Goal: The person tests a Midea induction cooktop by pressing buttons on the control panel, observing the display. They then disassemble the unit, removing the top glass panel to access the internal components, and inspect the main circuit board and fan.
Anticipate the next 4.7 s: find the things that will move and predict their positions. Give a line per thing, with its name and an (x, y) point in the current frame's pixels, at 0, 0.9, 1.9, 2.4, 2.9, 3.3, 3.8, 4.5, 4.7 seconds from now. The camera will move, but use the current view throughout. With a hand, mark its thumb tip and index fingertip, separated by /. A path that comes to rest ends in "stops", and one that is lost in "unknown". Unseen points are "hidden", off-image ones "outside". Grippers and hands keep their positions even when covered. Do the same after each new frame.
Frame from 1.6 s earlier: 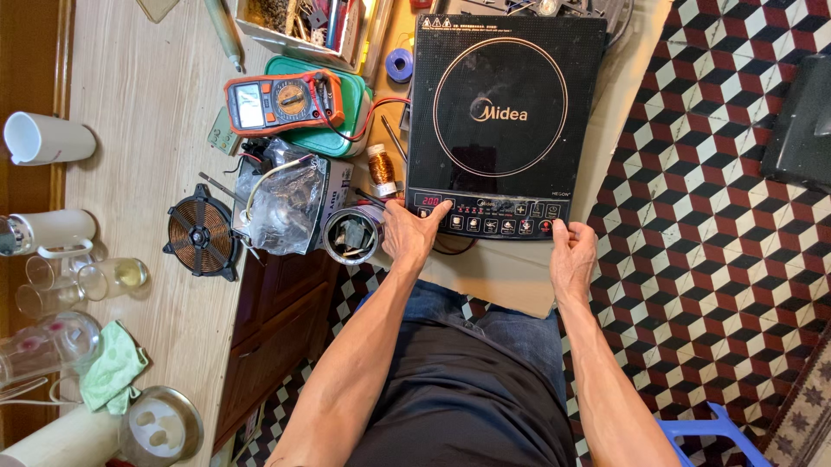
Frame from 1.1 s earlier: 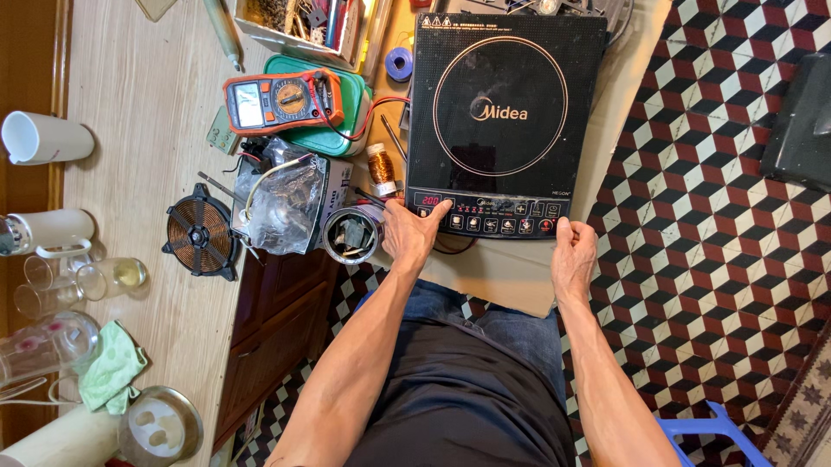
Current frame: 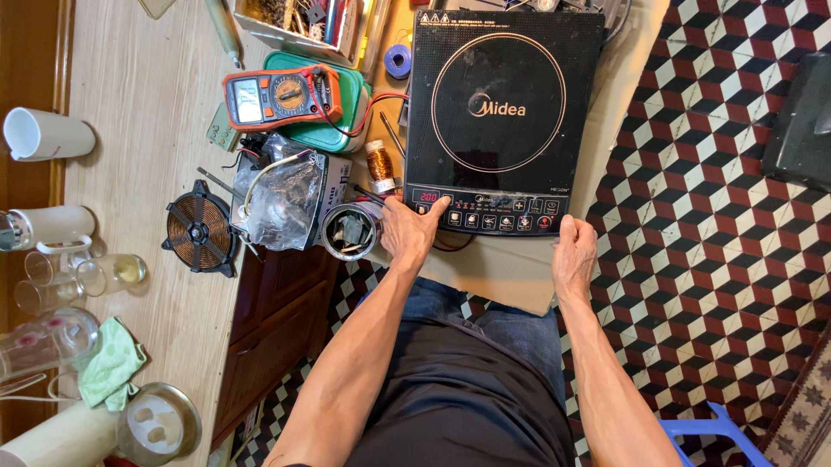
left hand: (448, 201)/(400, 204) (449, 200)/(402, 202) (449, 199)/(403, 200) (449, 201)/(405, 200) (449, 199)/(404, 200) (450, 198)/(406, 200) (451, 198)/(407, 196) (452, 223)/(410, 186) (453, 223)/(413, 184)
right hand: (569, 218)/(564, 223) (572, 218)/(568, 221) (572, 216)/(569, 220) (572, 215)/(569, 220) (570, 216)/(569, 221) (573, 216)/(570, 220) (572, 215)/(570, 218) (564, 216)/(579, 213) (563, 213)/(581, 212)

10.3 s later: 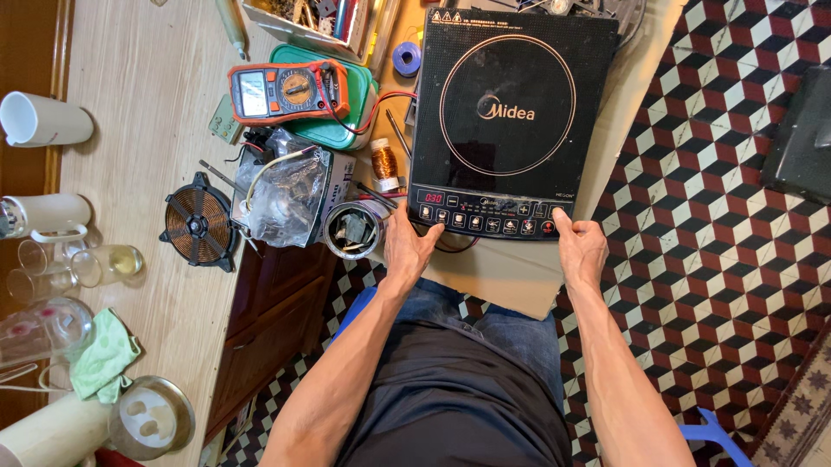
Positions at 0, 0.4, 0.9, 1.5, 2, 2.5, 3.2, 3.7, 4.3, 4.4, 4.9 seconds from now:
right hand: (556, 213)/(569, 230) (555, 214)/(568, 230) (557, 216)/(568, 232) (555, 217)/(568, 231) (523, 216)/(574, 225) stops

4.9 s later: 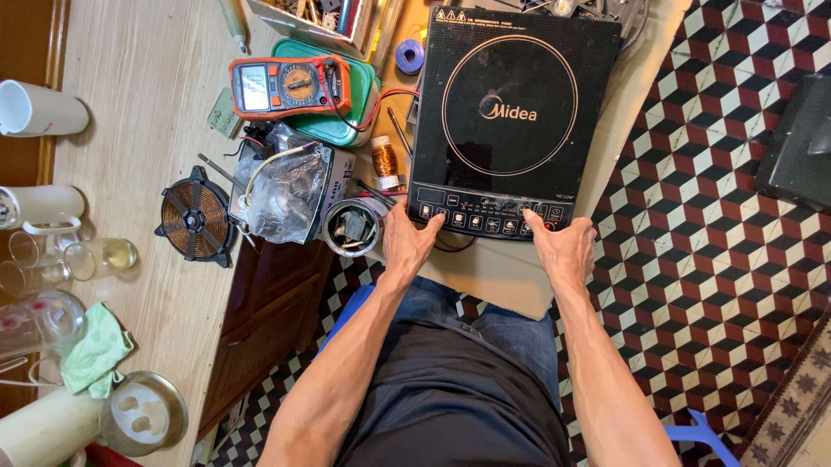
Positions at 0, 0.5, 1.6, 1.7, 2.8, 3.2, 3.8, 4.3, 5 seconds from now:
left hand: (441, 218)/(406, 198) (441, 216)/(408, 197) (490, 221)/(494, 224) (489, 222)/(493, 226) (480, 218)/(491, 229) stops
right hand: (526, 216)/(572, 227) (543, 226)/(572, 217) (511, 252)/(512, 231) (511, 254)/(513, 234) (510, 254)/(511, 230) (509, 253)/(512, 231) (532, 274)/(537, 253) (535, 275)/(539, 256) (525, 276)/(533, 250)

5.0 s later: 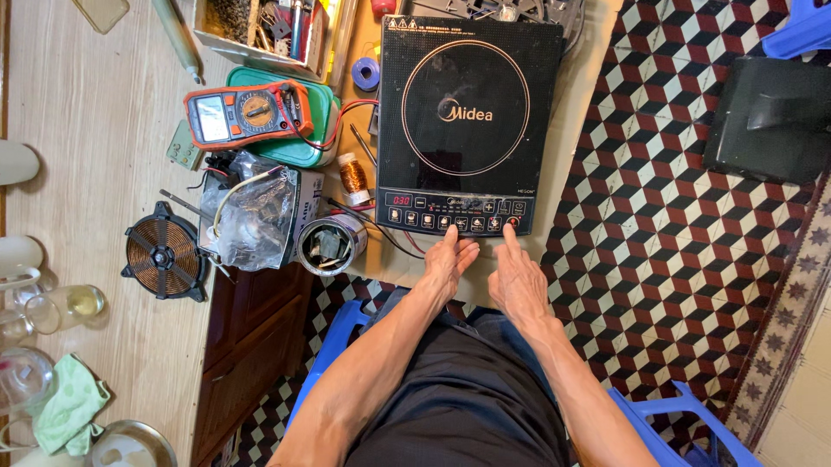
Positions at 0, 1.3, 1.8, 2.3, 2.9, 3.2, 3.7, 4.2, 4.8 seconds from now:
left hand: (450, 227)/(464, 237) (463, 247)/(475, 239) (464, 242)/(471, 243) (459, 238)/(466, 244) (411, 225)/(390, 208) (423, 224)/(378, 203) stops
right hand: (500, 274)/(502, 248) (481, 276)/(477, 259) (477, 277)/(475, 263) (474, 278)/(473, 261) (532, 232)/(547, 228) (525, 235)/(539, 233) (522, 238)/(539, 236) (521, 240)/(535, 238) (522, 240)/(533, 241)

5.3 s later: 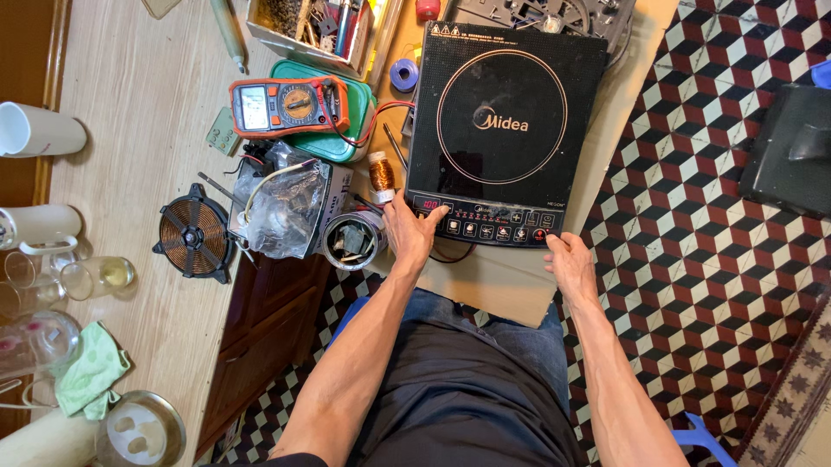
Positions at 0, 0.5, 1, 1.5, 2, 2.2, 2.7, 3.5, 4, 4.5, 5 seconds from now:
right hand: (550, 237)/(558, 235) (554, 235)/(557, 234) (555, 237)/(559, 234) (556, 235)/(557, 232) (541, 231)/(560, 233) (527, 225)/(558, 230) (519, 223)/(564, 226) (517, 220)/(560, 225) (523, 221)/(559, 225) (541, 221)/(560, 220) (546, 220)/(560, 220)

